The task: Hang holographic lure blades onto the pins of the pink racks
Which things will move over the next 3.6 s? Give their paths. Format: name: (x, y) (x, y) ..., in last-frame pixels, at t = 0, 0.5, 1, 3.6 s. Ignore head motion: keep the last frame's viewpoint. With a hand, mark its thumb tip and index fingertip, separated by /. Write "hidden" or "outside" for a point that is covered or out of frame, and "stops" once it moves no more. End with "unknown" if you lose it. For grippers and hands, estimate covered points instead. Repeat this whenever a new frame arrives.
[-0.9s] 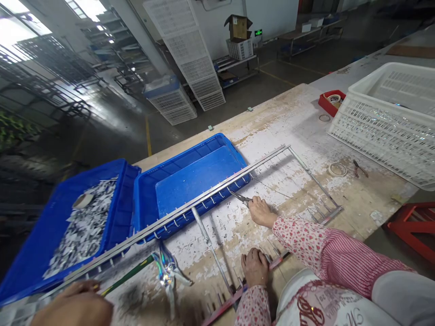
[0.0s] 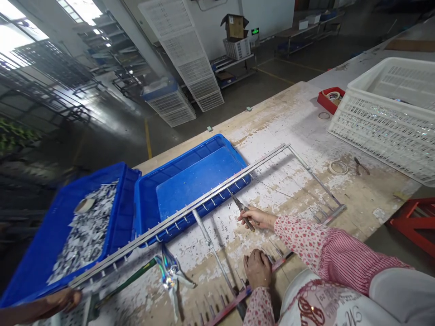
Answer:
metal pliers: (242, 209) (245, 225) (242, 200) hidden
left hand: (260, 254)/(262, 252) (260, 254)/(262, 252) (260, 254)/(261, 252) (129, 319)/(131, 312)
right hand: (242, 217)/(242, 215) (254, 231)/(251, 230) (252, 211)/(249, 207) unknown

